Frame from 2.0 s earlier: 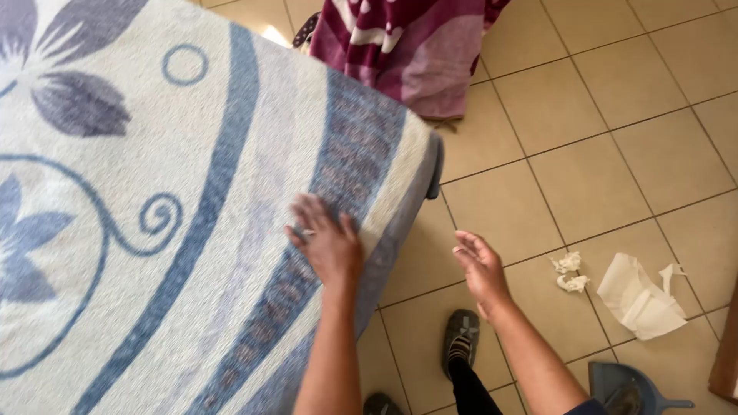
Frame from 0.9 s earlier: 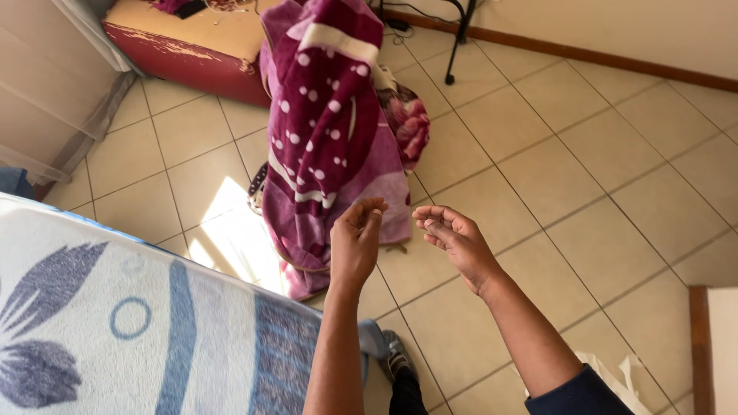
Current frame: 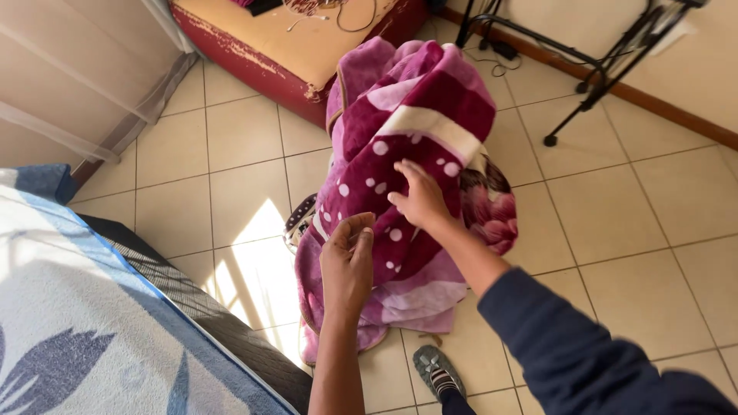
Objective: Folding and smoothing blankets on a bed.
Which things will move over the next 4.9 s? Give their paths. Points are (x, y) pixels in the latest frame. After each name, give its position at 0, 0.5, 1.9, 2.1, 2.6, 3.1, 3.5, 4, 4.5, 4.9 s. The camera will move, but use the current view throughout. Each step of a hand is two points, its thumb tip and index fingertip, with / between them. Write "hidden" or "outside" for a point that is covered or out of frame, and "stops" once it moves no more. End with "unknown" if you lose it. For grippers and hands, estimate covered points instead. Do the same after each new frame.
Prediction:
purple patterned fleece blanket: (394, 184) (403, 186) (310, 336) (285, 366) outside hidden hidden outside outside outside
left hand: (368, 229)/(370, 216) (356, 218)/(359, 210) outside outside unknown
right hand: (390, 196)/(398, 166) (416, 151)/(403, 131) outside/(189, 374) (152, 406)/(115, 402) outside unknown

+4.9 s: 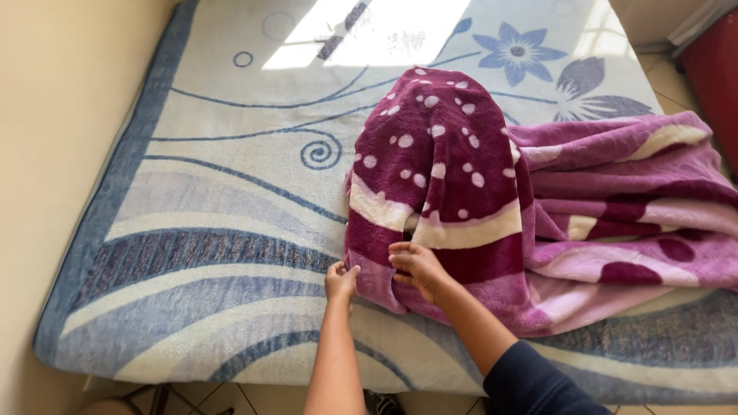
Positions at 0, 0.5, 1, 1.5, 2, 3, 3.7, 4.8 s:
purple patterned fleece blanket: (502, 213) (512, 208) (494, 187) (464, 189) (302, 182) (296, 220) (413, 204) (413, 204)
left hand: (360, 267)/(347, 262) (357, 244)/(358, 237) (298, 151)/(293, 152) (297, 166)/(306, 164) outside (32, 274)/(8, 253) (181, 228)/(188, 210) (575, 340)/(587, 316)
right hand: (393, 257)/(391, 249) (379, 254)/(390, 229) (386, 103)/(391, 100) (297, 161)/(308, 126) (193, 195)/(190, 151) (163, 263)/(168, 254) (220, 241)/(235, 230) (645, 366)/(639, 358)

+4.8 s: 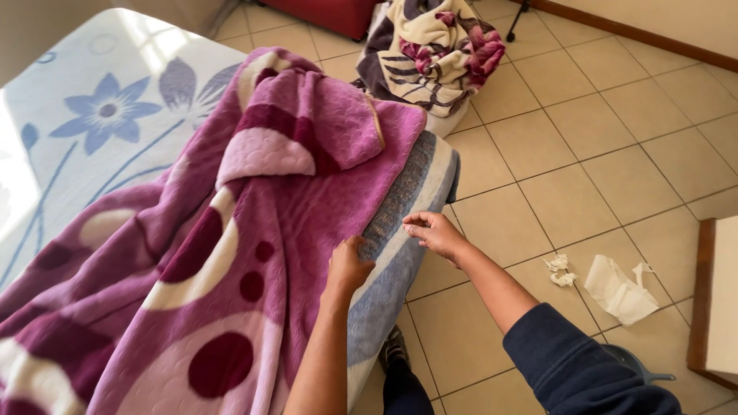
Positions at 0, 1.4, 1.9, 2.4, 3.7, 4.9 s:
purple patterned fleece blanket: (213, 259) (341, 208) (365, 208) (377, 230) (325, 342) outside
left hand: (370, 263)/(360, 239) (482, 227)/(472, 214) (475, 220)/(476, 217) (507, 270)/(504, 259) outside outside
right hand: (408, 228)/(404, 224) (490, 130)/(485, 133) (499, 94)/(491, 92) (517, 159)/(517, 157) (441, 385)/(433, 387) outside

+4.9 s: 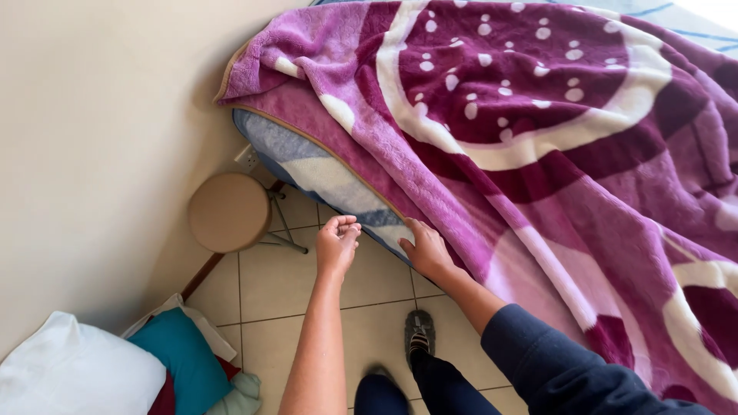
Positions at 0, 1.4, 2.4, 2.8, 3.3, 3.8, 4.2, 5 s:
purple patterned fleece blanket: (542, 184) (373, 137) (351, 122) (362, 136) (373, 151) (353, 128) (349, 121) (375, 123)
left hand: (355, 225)/(354, 218) (262, 211)/(264, 212) (278, 182)/(291, 183) (272, 194)/(260, 194) (255, 119)/(243, 108) (266, 153)/(262, 150) (247, 123)/(242, 128) (307, 197)/(295, 189)
right hand: (399, 239)/(407, 217) (315, 233)/(304, 233) (268, 135)/(267, 129) (291, 145)/(280, 138) (316, 84)/(320, 48) (301, 86)/(307, 80) (296, 58)/(287, 30) (343, 147)/(341, 128)

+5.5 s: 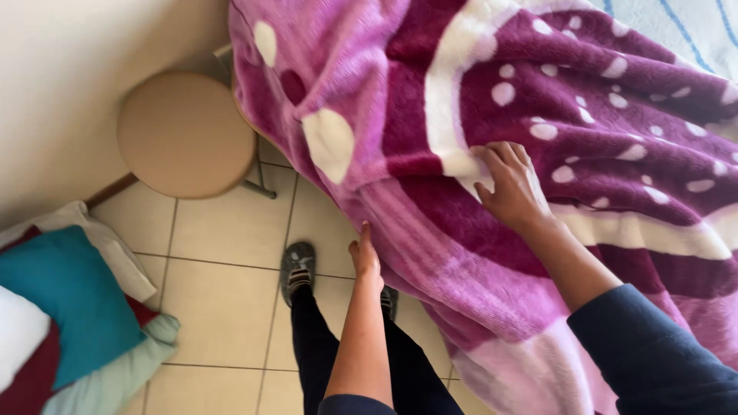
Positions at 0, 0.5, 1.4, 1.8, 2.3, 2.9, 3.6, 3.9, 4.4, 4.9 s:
purple patterned fleece blanket: (530, 167) (570, 233) (624, 345) (633, 385) outside outside outside outside (617, 331) (617, 331)
left hand: (371, 224)/(349, 239) (408, 286)/(396, 283) (455, 387)/(451, 368) (413, 406)/(404, 412) outside/(422, 414) outside outside outside outside outside
right hand: (480, 188)/(476, 149) (509, 325)/(515, 267) (575, 370)/(573, 364) (553, 397)/(552, 397) outside outside outside outside outside outside

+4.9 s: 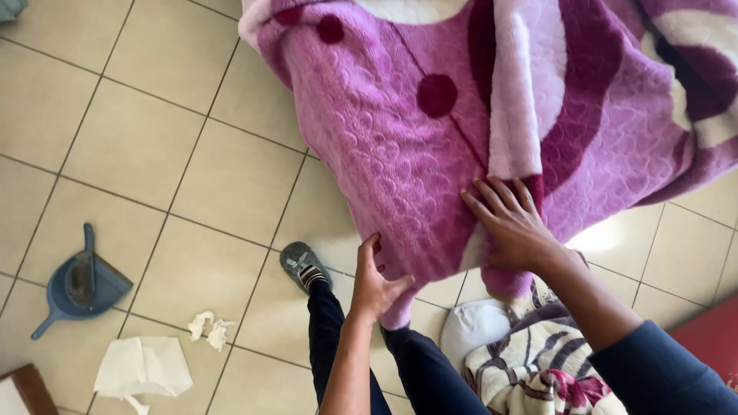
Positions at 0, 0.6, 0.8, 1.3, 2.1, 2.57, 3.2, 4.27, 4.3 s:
purple patterned fleece blanket: (496, 115) (495, 111) (492, 116) (483, 129) (481, 121) (419, 100) (364, 64) (382, 31) (386, 27)
left hand: (415, 276)/(377, 231) (421, 306)/(427, 289) (419, 325)/(416, 304) (363, 325)/(370, 318) (438, 283)/(417, 242) (579, 217)/(547, 184) (699, 117)/(681, 97) outside/(700, 35) outside/(698, 37)
right hand: (488, 259)/(460, 187) (481, 269)/(473, 227) (489, 259)/(473, 244) (449, 313)/(442, 302) (600, 224)/(599, 216) (601, 225)/(600, 207) (717, 128)/outside outside outside

